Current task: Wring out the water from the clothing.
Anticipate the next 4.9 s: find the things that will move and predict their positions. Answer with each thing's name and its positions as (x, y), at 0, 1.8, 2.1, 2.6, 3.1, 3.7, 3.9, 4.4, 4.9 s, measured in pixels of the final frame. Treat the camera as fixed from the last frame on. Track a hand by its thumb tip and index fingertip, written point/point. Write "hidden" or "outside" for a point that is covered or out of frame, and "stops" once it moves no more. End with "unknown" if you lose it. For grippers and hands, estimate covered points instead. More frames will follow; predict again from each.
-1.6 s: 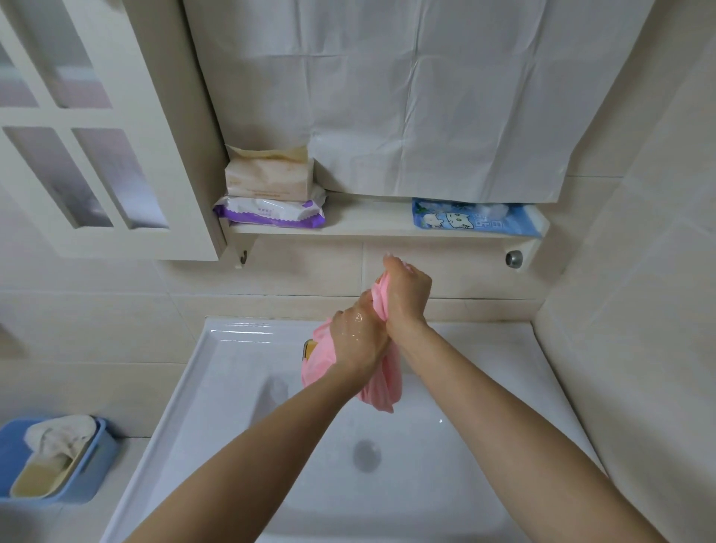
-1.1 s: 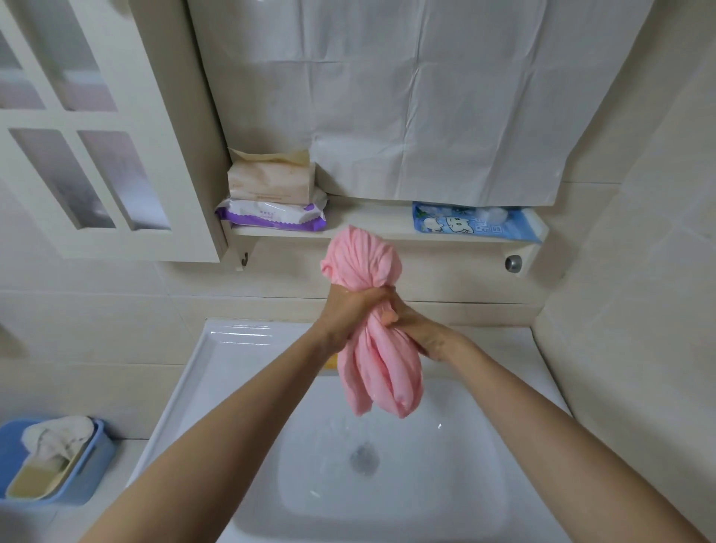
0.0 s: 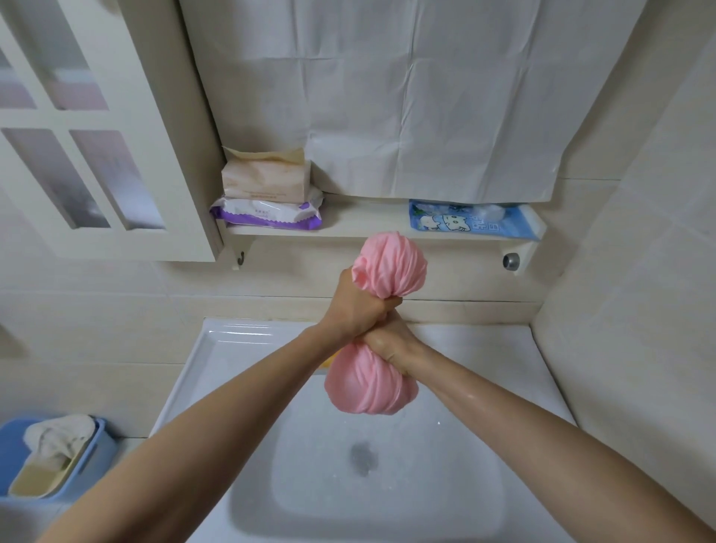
pink satin robe: (377, 319) (375, 273) (399, 261) (385, 261) (393, 263) (351, 285) (356, 286) (413, 230) (397, 256)
left hand: (394, 296)/(381, 284) (391, 328)/(393, 341) (412, 357)/(405, 325) (407, 344)/(398, 340) (391, 357)/(400, 347) (378, 342)/(389, 349) (381, 353)/(390, 358) (413, 335)/(391, 305) (406, 355)/(407, 349)
right hand: (352, 319)/(356, 317) (349, 307)/(364, 291) (356, 278)/(368, 273) (348, 297)/(327, 296) (343, 296)/(356, 296) (360, 304)/(369, 301) (362, 310)/(371, 307) (358, 262)/(376, 253) (372, 293)/(349, 282)

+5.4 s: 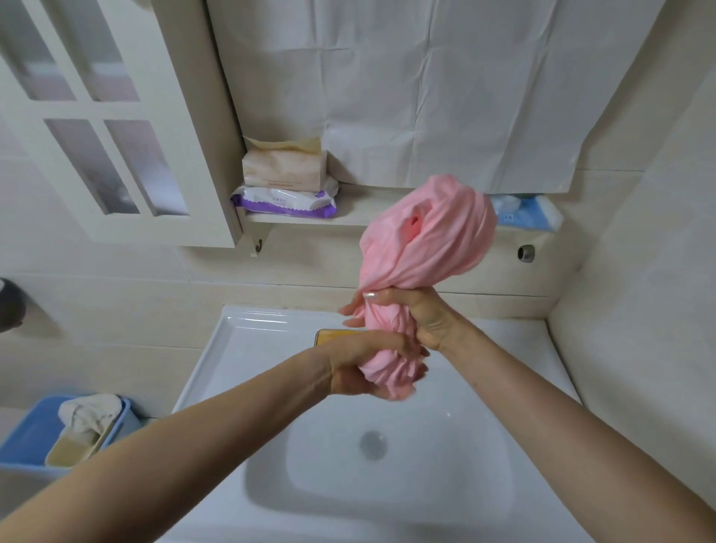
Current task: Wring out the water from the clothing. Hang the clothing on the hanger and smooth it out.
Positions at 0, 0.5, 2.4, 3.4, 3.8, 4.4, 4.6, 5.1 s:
pink satin robe: (408, 269) (394, 232) (467, 537) hidden hidden hidden hidden hidden
left hand: (416, 360)/(431, 356) (406, 342)/(403, 329) (347, 536)/(481, 464) unknown
right hand: (360, 306)/(351, 307) (347, 269)/(371, 271) (409, 483)/(469, 483) unknown

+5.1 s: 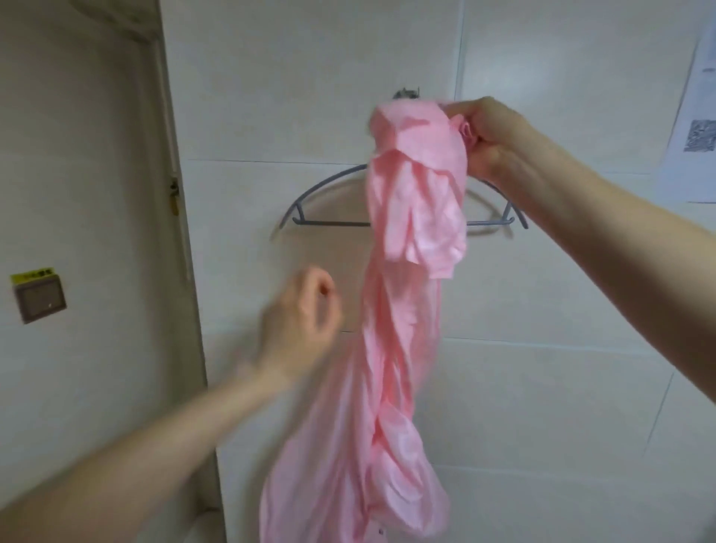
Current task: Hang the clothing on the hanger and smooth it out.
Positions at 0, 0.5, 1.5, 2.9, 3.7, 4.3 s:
pink satin robe: (392, 336) (347, 325) (364, 366) (351, 350) (316, 355) (351, 311)
left hand: (339, 302)/(326, 288) (341, 292)/(356, 280) (361, 288)/(348, 311) (341, 191)/(342, 167) (262, 239)/(258, 243) (259, 265)/(272, 256)
right hand: (423, 131)/(418, 111) (353, 144)/(342, 152) (404, 214)/(399, 214) (341, 184)/(340, 210) (364, 172)/(351, 134) (375, 134)/(373, 129)

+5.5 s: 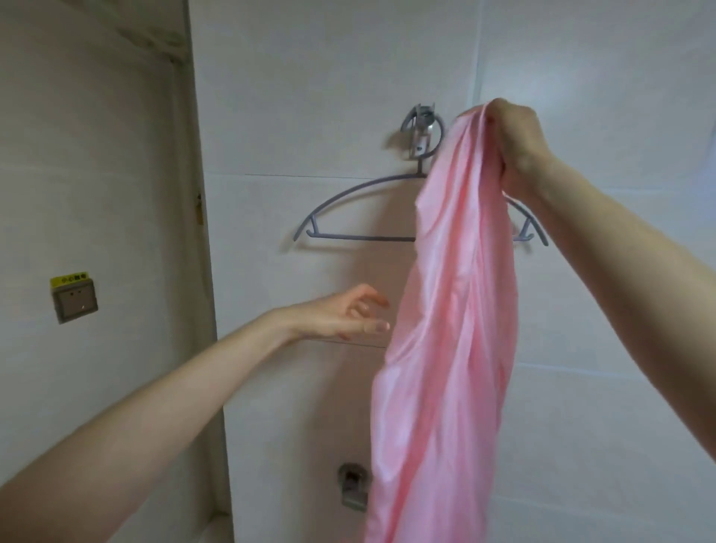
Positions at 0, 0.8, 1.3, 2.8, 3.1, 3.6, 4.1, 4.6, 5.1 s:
pink satin robe: (453, 347) (419, 319) (430, 300) (410, 349) (412, 328) (424, 327) (414, 321) (414, 317) (410, 308)
left hand: (389, 326)/(391, 311) (338, 176)/(347, 171) (355, 188)/(358, 168) (294, 263)/(294, 250) (299, 210)/(306, 209) (318, 209)/(315, 192) (344, 217)/(333, 220) (401, 239)/(380, 258) (333, 210)/(335, 210)
right hand: (484, 124)/(460, 120) (501, 184)/(499, 191) (535, 92)/(555, 114) (526, 274)/(534, 276) (530, 240)/(538, 240) (543, 215)/(541, 218) (514, 236)/(511, 233) (454, 254)/(456, 256) (502, 202)/(503, 198)

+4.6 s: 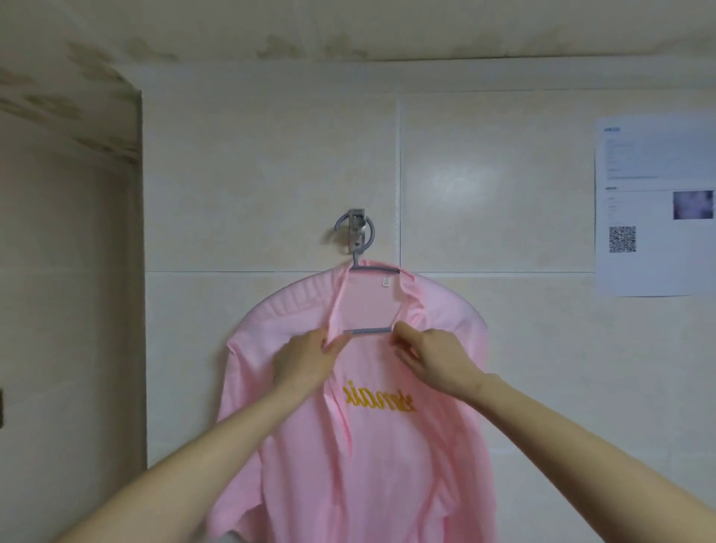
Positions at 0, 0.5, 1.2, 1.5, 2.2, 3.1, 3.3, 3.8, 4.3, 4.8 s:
pink satin robe: (360, 414) (357, 403) (347, 401) (346, 392) (352, 389) (355, 428) (355, 449) (345, 458) (362, 479) (372, 464)
left hand: (343, 331)/(324, 351) (276, 304)/(279, 305) (285, 297)/(279, 288) (294, 279)/(290, 282) (304, 277)/(297, 277) (270, 315)/(266, 289) (378, 351)/(368, 346) (417, 395)/(426, 399) (383, 444)/(361, 416) (411, 527)/(412, 515)
right hand: (394, 344)/(398, 344) (434, 291)/(435, 287) (400, 282)/(406, 284) (412, 271)/(409, 270) (407, 262)/(399, 278) (451, 342)/(458, 319) (461, 410)/(482, 390) (448, 481)/(455, 492) (532, 447)/(523, 460) (538, 456)/(559, 462)

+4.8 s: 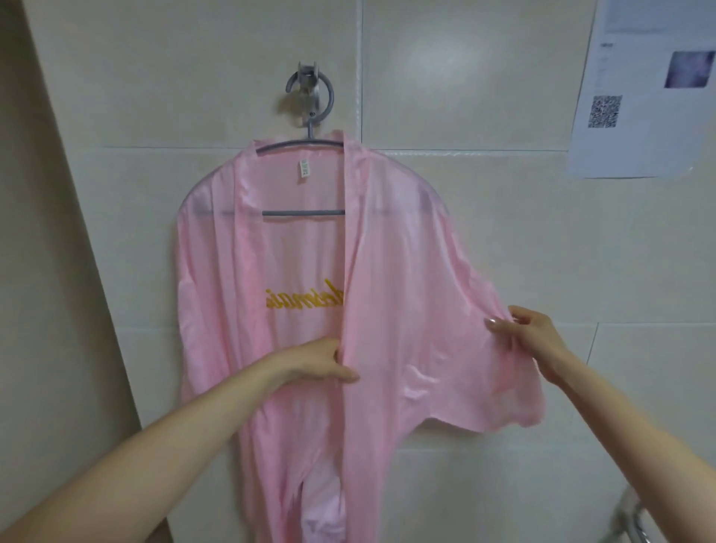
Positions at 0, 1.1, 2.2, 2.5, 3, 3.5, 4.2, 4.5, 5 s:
pink satin robe: (330, 336) (315, 336) (328, 337) (325, 342) (312, 338) (305, 338) (293, 328) (282, 325) (280, 329)
left hand: (362, 381)/(365, 374) (279, 446)/(265, 449) (219, 382)/(174, 379) (170, 401)/(153, 384) (92, 399)/(52, 388) (74, 403)/(57, 398) (12, 344)/(40, 367) (33, 370)/outside outside
right hand: (482, 325)/(500, 329) (325, 460)/(343, 442) (264, 383)/(270, 357) (252, 356)/(255, 344) (247, 366)/(253, 356) (216, 388)/(245, 379) (234, 361)/(227, 360) (210, 362)/(216, 374) (235, 350)/(227, 340)

